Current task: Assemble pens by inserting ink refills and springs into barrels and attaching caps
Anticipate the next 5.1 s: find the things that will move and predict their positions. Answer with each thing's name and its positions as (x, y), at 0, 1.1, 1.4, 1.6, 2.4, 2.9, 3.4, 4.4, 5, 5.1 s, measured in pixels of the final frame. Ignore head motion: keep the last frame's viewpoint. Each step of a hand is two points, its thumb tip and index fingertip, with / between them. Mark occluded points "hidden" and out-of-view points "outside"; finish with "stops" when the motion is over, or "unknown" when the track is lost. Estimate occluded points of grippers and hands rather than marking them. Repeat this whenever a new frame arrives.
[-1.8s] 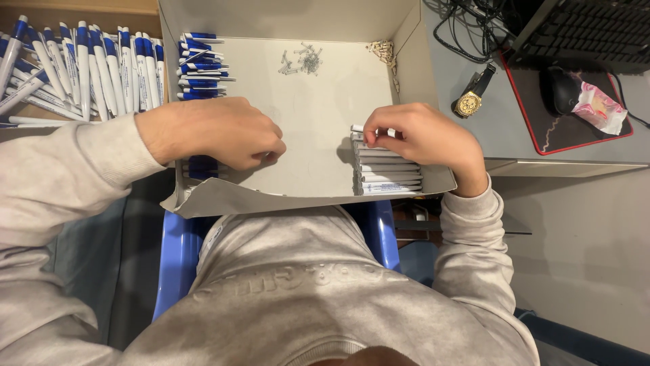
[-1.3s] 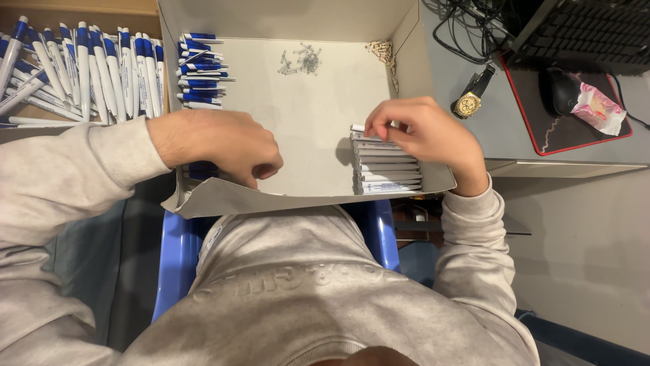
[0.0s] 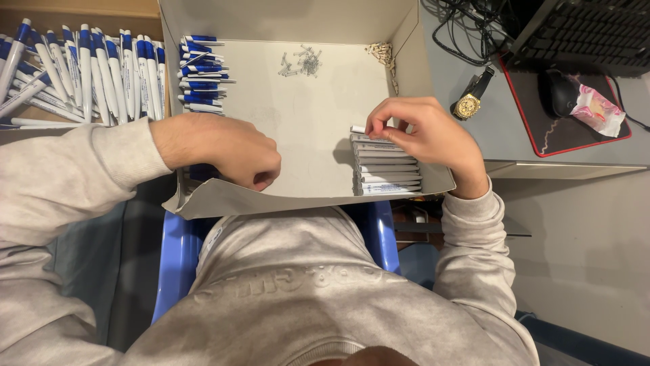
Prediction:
thin white ink refill: hidden (333, 119) (339, 108) (347, 102) (358, 87) (349, 122) (349, 108) (341, 112) stops
left hand: (248, 185)/(246, 188) (324, 133)/(331, 129) (339, 122)/(342, 117) (350, 115)/(350, 111) (280, 66)/(291, 62) (270, 80)/(272, 75) (275, 88)/(276, 80) (275, 87)/(276, 73) (277, 76)/(276, 65) (277, 71)/(278, 64)
right hand: (375, 131)/(378, 134) (365, 126)/(364, 134) (375, 111)/(374, 120) (359, 117)/(368, 102) (380, 106)/(367, 112) (378, 120)/(358, 131) (356, 134)/(334, 108) (352, 151)/(331, 126) stops

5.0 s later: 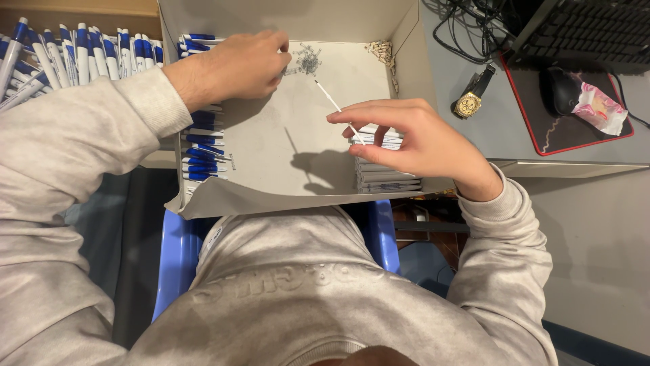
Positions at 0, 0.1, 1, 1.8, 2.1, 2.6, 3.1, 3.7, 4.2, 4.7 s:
thin white ink refill: (340, 112) (341, 112) (356, 100) (350, 114) (347, 122) (346, 130) (324, 138) (302, 145) (295, 143) (295, 143)
white pen barrel: (374, 129) (374, 129) (374, 129) (374, 129) (374, 129) (374, 129) (374, 129) (374, 129) (372, 130) (375, 116)
left hand: (276, 75)/(275, 64) (276, 70)/(277, 62) (302, 85)/(309, 68) (310, 108)/(312, 106) (313, 114)/(314, 117) (326, 127)/(331, 136) (344, 153)/(349, 145) (304, 146)/(315, 146) (287, 145)/(282, 151) (288, 143)/(282, 151)
right hand: (351, 149)/(331, 124) (351, 149)/(331, 123) (380, 107)/(360, 96) (365, 121)/(346, 113) (358, 128)/(340, 121) (348, 137)/(346, 131) (348, 150)/(351, 136) (367, 123)/(363, 120) (373, 127)/(369, 130) (373, 122)/(371, 113)

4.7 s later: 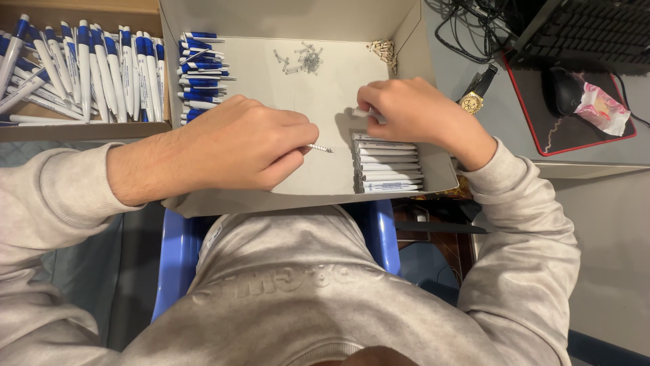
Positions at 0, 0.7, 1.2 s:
thin white ink refill: (297, 142) (303, 126) (304, 129)
small metal spring: (320, 148) (331, 128) (328, 129)
white pen barrel: (378, 116) (366, 132) (367, 139)
left hand: (290, 143)/(283, 151) (316, 134)/(308, 132) (310, 136)/(327, 116)
right hand: (375, 122)/(373, 113) (363, 134)/(348, 124) (355, 142)/(346, 128)

